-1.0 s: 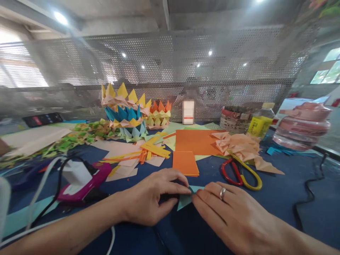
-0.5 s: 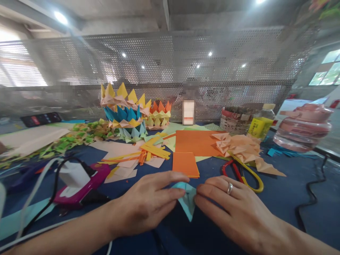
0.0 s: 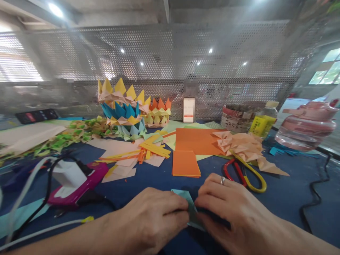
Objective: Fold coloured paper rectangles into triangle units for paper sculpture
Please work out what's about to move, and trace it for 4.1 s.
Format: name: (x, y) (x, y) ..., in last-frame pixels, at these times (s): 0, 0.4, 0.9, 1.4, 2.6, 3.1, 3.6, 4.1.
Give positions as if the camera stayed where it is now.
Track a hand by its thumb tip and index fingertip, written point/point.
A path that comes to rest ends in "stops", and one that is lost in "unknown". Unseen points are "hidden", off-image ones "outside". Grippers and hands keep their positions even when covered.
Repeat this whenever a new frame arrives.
light blue folded paper: (190, 207) (189, 207) (190, 206) (189, 205) (193, 214) (189, 207) (182, 201) (183, 202)
left hand: (185, 219)/(189, 222) (181, 218)/(181, 233) (185, 210)/(187, 220) (181, 206)/(184, 216) (179, 208)/(199, 218) (185, 200)/(187, 205) unknown
right hand: (200, 206)/(198, 215) (197, 217)/(200, 232) (201, 220)/(204, 228) (204, 217)/(206, 223) (200, 222)/(204, 217) (203, 222)/(201, 218) (196, 218)/(194, 230) (202, 228)/(201, 240)

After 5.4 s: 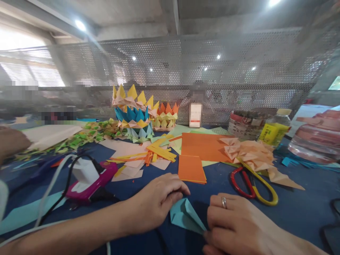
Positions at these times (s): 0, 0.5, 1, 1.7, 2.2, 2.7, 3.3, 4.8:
light blue folded paper: (186, 216) (181, 229) (182, 229) (204, 238) (192, 207) (192, 206) (192, 205) (189, 206)
left hand: (181, 191)/(189, 197) (177, 203)/(198, 210) (178, 206)/(193, 220) (189, 223)/(201, 229) (180, 205)/(186, 212) (187, 215)/(186, 222) (184, 203)/(181, 211) (176, 205)/(189, 207)
right hand: (207, 239)/outside (209, 229)/(213, 248) (209, 219)/(205, 237) (214, 211)/(199, 229) (203, 209)/(199, 218) (201, 213)/(206, 225) (205, 209)/(208, 219) (194, 203)/(198, 205)

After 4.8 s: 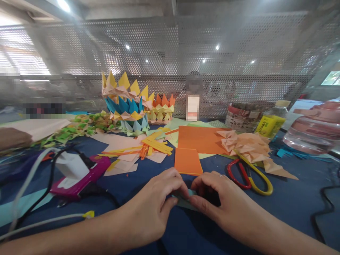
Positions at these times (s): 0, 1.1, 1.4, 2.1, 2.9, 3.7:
light blue folded paper: (186, 199) (194, 206) (196, 209) (193, 207) (195, 206) (199, 210)
left hand: (172, 198)/(185, 201) (193, 219)/(188, 229) (196, 231)/(202, 232) (186, 222)/(201, 233) (200, 225)/(194, 239) (197, 243)/(210, 249)
right hand: (190, 196)/(194, 198) (201, 209)/(206, 220) (206, 210)/(206, 229) (202, 208)/(205, 214) (200, 207)/(207, 210) (203, 198)/(204, 199)

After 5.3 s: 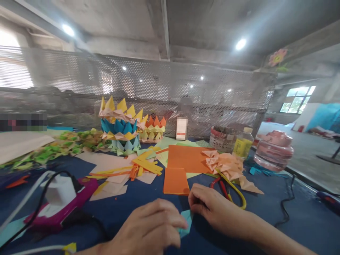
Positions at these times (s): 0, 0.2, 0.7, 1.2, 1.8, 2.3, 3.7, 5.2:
light blue folded paper: (185, 222) (182, 192) (180, 165) (180, 165) (180, 165) (180, 165) (180, 165) (176, 157)
stack of small orange and yellow papers: (176, 181) (176, 181) (176, 181) (172, 183) (172, 192) (168, 197) (172, 203) (168, 221)
right hand: (194, 204)/(195, 210) (194, 187)/(196, 194) (192, 161)/(192, 156) (177, 194)/(174, 180) (181, 188)/(180, 194) (173, 200)/(175, 206) (177, 183)/(178, 179) (184, 169)/(182, 164)

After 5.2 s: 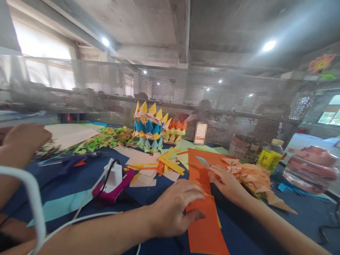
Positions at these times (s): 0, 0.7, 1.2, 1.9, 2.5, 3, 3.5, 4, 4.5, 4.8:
light blue folded paper: (203, 161) hidden hidden (157, 182) stops
stack of small orange and yellow papers: (203, 216) (200, 208) (201, 209) (206, 211) (205, 184) (215, 180) stops
orange paper sheet: hidden hidden hidden hidden hidden (202, 183) (204, 179) (204, 177) (216, 178) (228, 160)
yellow paper sheet: hidden hidden hidden hidden hidden hidden (190, 183) (196, 182) (195, 184) (198, 175)
left hand: (205, 216)/(206, 202) (181, 184)/(187, 174) (173, 180)/(183, 183) (202, 241)/(199, 217) (195, 207)/(198, 207) (198, 202)/(203, 180) (195, 179)/(195, 182) (197, 177)/(193, 176) (198, 172)/(197, 178) (196, 183)/(203, 177)
right hand: (208, 174)/(204, 169) (202, 223)/(203, 196) (208, 200)/(210, 203) (201, 206)/(204, 189) (212, 169)/(210, 164) (212, 175)/(214, 169) (209, 178)/(208, 184) (212, 178)/(219, 185) (211, 176)/(223, 184) (232, 156)/(235, 161)

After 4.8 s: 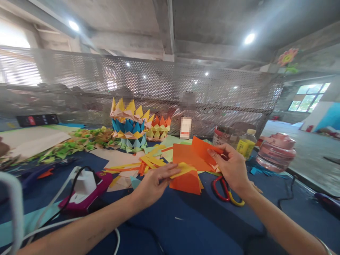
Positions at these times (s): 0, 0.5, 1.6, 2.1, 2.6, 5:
orange paper sheet: (205, 153) (182, 179) (182, 201) (180, 213) (180, 214) (184, 216)
yellow paper sheet: (181, 169) (181, 185) stops
left hand: (175, 178)/(182, 172) (172, 179)/(176, 165) (174, 194)/(168, 198) (171, 207)/(169, 210) (169, 209)/(173, 202) unknown
right hand: (208, 149)/(211, 153) (190, 178)/(196, 185) (192, 198)/(201, 205) (189, 217)/(198, 224) (196, 218)/(201, 220) (198, 217)/(195, 209)

